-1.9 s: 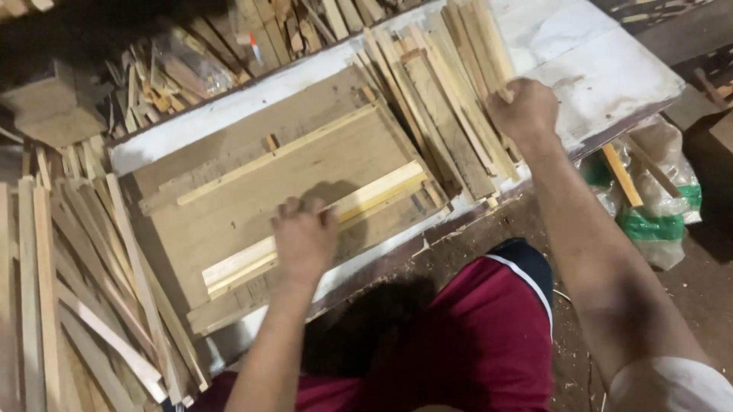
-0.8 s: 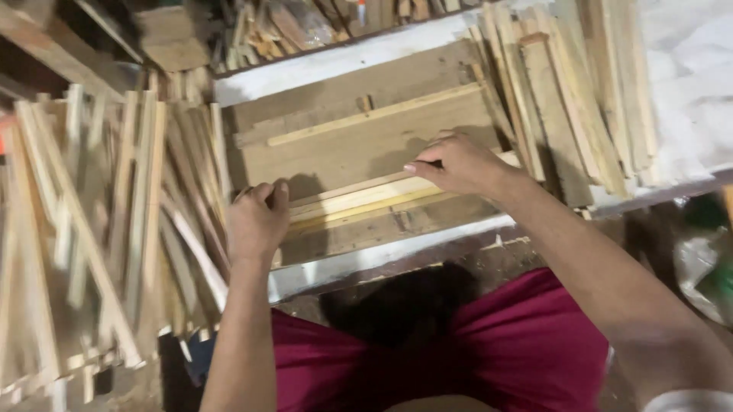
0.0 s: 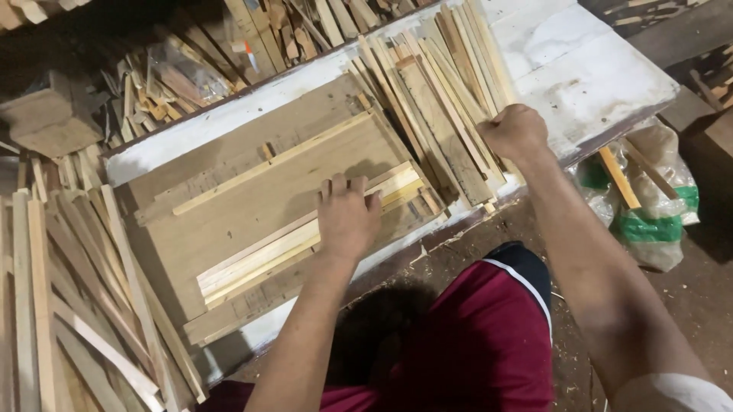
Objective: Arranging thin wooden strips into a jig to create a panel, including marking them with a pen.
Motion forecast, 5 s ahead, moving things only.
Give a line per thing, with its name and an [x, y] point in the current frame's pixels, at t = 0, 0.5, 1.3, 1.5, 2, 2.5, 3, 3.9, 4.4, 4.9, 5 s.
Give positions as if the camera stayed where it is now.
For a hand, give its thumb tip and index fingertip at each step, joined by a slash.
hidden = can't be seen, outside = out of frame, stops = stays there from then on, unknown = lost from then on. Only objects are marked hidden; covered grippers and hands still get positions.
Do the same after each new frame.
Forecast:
whitish wooden strip: [464, 92] [311, 174] [296, 214] stops
yellowish wooden strip: hidden hidden hidden [491, 68] [493, 59] [294, 197] [293, 208] stops
tan wooden strip: hidden hidden hidden hidden hidden hidden hidden [484, 84] [288, 173] [295, 201] [291, 205]
left hand: [377, 196]/[364, 190] [200, 221]/[164, 208] [237, 246]/[223, 250] [311, 217]/[294, 213] [330, 209]/[311, 196] [188, 235]/[182, 232] [255, 230]/[245, 235] [354, 191]/[337, 182] [204, 218]/[156, 203] [200, 243]/[198, 252] [213, 242]/[208, 249]
right hand: [483, 131]/[492, 129] [353, 165]/[350, 161] [378, 144]/[375, 138] [498, 105]/[504, 104] [514, 101]/[516, 108] [348, 176]/[349, 175] [452, 106]/[452, 106] [499, 105]/[508, 107] [352, 165]/[342, 152] [337, 182]/[340, 174] [346, 177]/[348, 171]

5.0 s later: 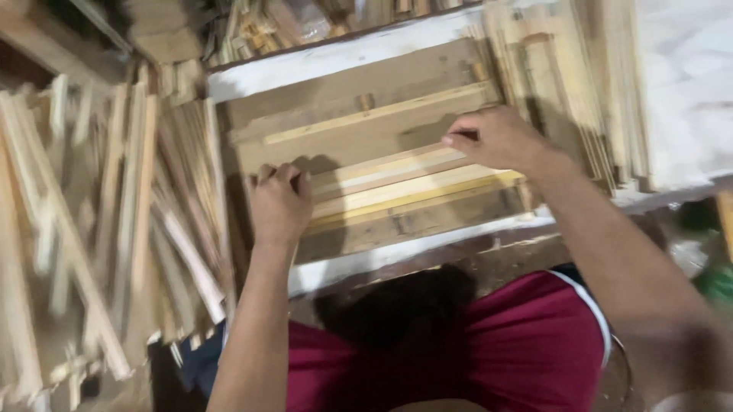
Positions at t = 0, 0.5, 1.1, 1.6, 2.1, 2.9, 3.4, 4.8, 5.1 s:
pale greyish wooden strip: hidden [619, 80] [456, 81] [376, 153] [383, 152] stops
cream wooden strip: hidden hidden hidden hidden hidden [641, 91] [393, 130] [380, 147] [380, 147]
pale white wooden strip: hidden hidden hidden hidden hidden hidden hidden [657, 44] [403, 106]
left hand: [303, 177]/[297, 182] [445, 155]/[433, 148] [369, 132]/[346, 108] [271, 170]/[270, 175] [382, 162]/[375, 157] [445, 160]/[430, 137] [296, 146]/[259, 121] [445, 145]/[435, 120] [333, 125]/[304, 94]
right hand: [450, 146]/[452, 141] [620, 120]/[632, 117] [541, 114]/[539, 99] [422, 144]/[423, 139] [636, 105]/[641, 105] [662, 103]/[663, 118] [474, 131]/[468, 119] [659, 105]/[660, 101] [485, 113]/[485, 103]

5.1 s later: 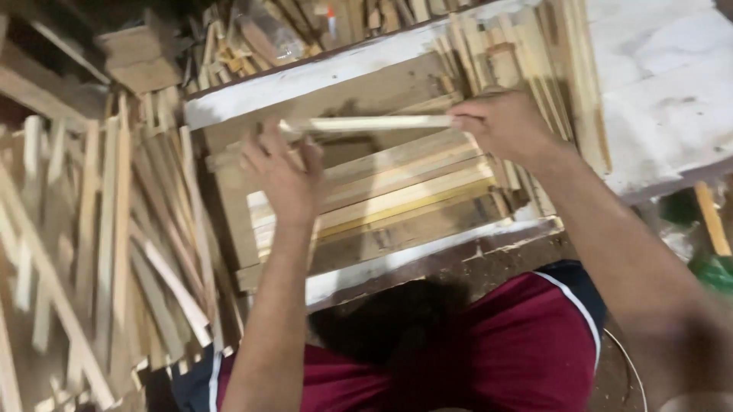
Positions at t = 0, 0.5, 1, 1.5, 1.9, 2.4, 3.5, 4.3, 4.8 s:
pale white wooden strip: [378, 122] [359, 159] stops
light yellow wooden strip: hidden hidden [596, 87] [584, 84] [573, 38] [350, 154] [358, 148] stops
red-streaked wooden strip: hidden hidden hidden hidden hidden hidden [579, 92] [338, 147] [359, 140]
left hand: [309, 145]/[278, 117] [273, 181]/[270, 181] [424, 152]/[415, 138] [447, 141]/[441, 124] [430, 139]/[419, 108] [243, 180]/[244, 182] [413, 143]/[404, 133] [254, 178]/[254, 170] [294, 172]/[286, 169]
right hand: [455, 126]/[455, 117] [412, 148]/[418, 149] [608, 121]/[610, 121] [591, 129]/[599, 133] [593, 101]/[592, 94] [395, 142]/[394, 140] [590, 122]/[596, 133] [399, 138]/[393, 126] [458, 110]/[456, 107]

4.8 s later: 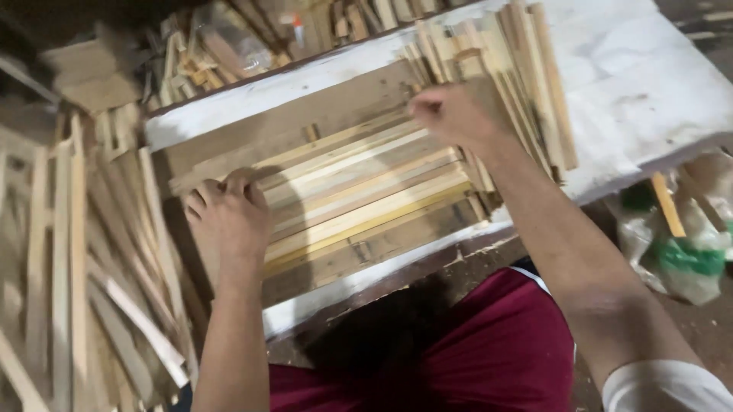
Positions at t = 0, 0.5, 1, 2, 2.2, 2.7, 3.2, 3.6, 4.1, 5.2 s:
orange-tan wooden strip: [554, 87] [547, 78] [487, 53] [310, 147] [321, 140] stops
wide wooden straightedge with end block: [493, 120] [493, 120] [493, 120] [493, 120] [493, 120] [493, 120] [493, 120] [496, 110] [312, 191] [318, 182]
black pen: hidden hidden hidden hidden hidden hidden hidden [500, 89] [355, 216] [364, 251]
left hand: [256, 189]/[247, 186] [352, 153]/[344, 140] [339, 157]/[319, 131] [234, 188]/[221, 190] [301, 167]/[286, 155] [368, 157]/[332, 137] [375, 159]/[341, 139] [369, 160]/[341, 137] [291, 149]/[279, 146] [311, 152]/[292, 127]
right hand: [418, 113]/[416, 109] [551, 107]/[565, 115] [518, 91]/[519, 80] [396, 117]/[392, 109] [481, 109]/[479, 102] [446, 132]/[452, 127] [485, 101]/[485, 91] [486, 121]/[519, 119] [345, 237]/[373, 247] [344, 262]/[351, 281]

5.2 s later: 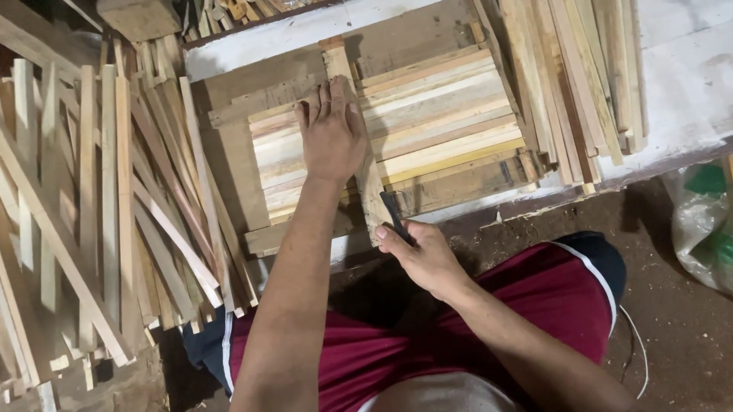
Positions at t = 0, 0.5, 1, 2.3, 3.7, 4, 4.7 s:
black pen: [396, 217] [407, 219] [413, 220] [413, 221] [394, 95] [386, 82] [443, 193]
left hand: [354, 107]/[336, 78] [352, 107]/[333, 79] [353, 110]/[332, 80] [351, 112]/[333, 82] [359, 131]/[331, 81] [358, 130]/[334, 82] [351, 112]/[332, 82]
right hand: [374, 226]/[379, 246] [389, 230]/[384, 242] [398, 237]/[390, 237] [396, 238]/[388, 236] [369, 92]/[363, 90] [361, 85]/[360, 99] [413, 192]/[405, 206]

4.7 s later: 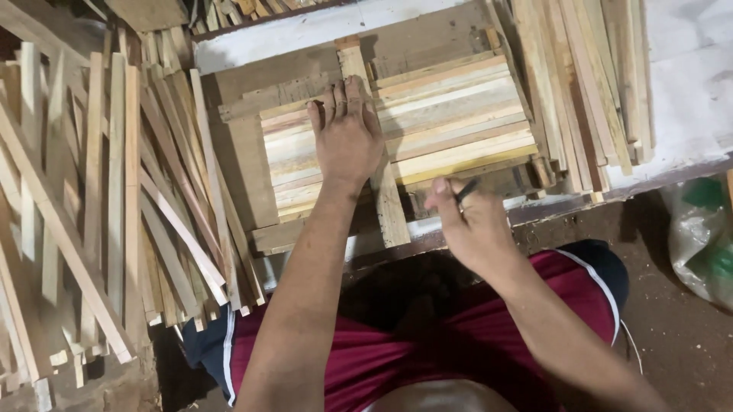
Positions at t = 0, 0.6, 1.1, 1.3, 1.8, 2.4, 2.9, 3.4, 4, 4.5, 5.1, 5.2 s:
wide wooden straightedge with end block: [373, 142] [450, 117] [505, 105] [495, 109] [494, 108] [493, 104] [492, 107] [510, 88] [671, 93] [557, 87] [552, 93] [552, 93]
black pen: [462, 195] [491, 215] [553, 190] [576, 189] [549, 59] [566, 117] [587, 135] [517, 126] [676, 115] [562, 122] [576, 114] [576, 128]
left hand: [368, 110]/[349, 79] [439, 88]/[423, 55] [494, 84]/[475, 56] [495, 82]/[474, 53] [490, 81]/[473, 48] [489, 82]/[470, 51] [489, 81]/[472, 51] [485, 71]/[469, 50] [356, 120]/[357, 106] [399, 125]/[396, 103] [284, 112]/[252, 126] [271, 105]/[249, 123]
right hand: [431, 193]/[422, 207] [469, 222]/[474, 247] [527, 186]/[522, 219] [561, 187]/[545, 211] [523, 46]/[508, 58] [539, 108]/[523, 133] [559, 114]/[542, 124] [503, 127]/[518, 121] [651, 124]/[659, 122] [547, 123]/[565, 114] [597, 112]/[572, 87] [587, 102]/[566, 78]

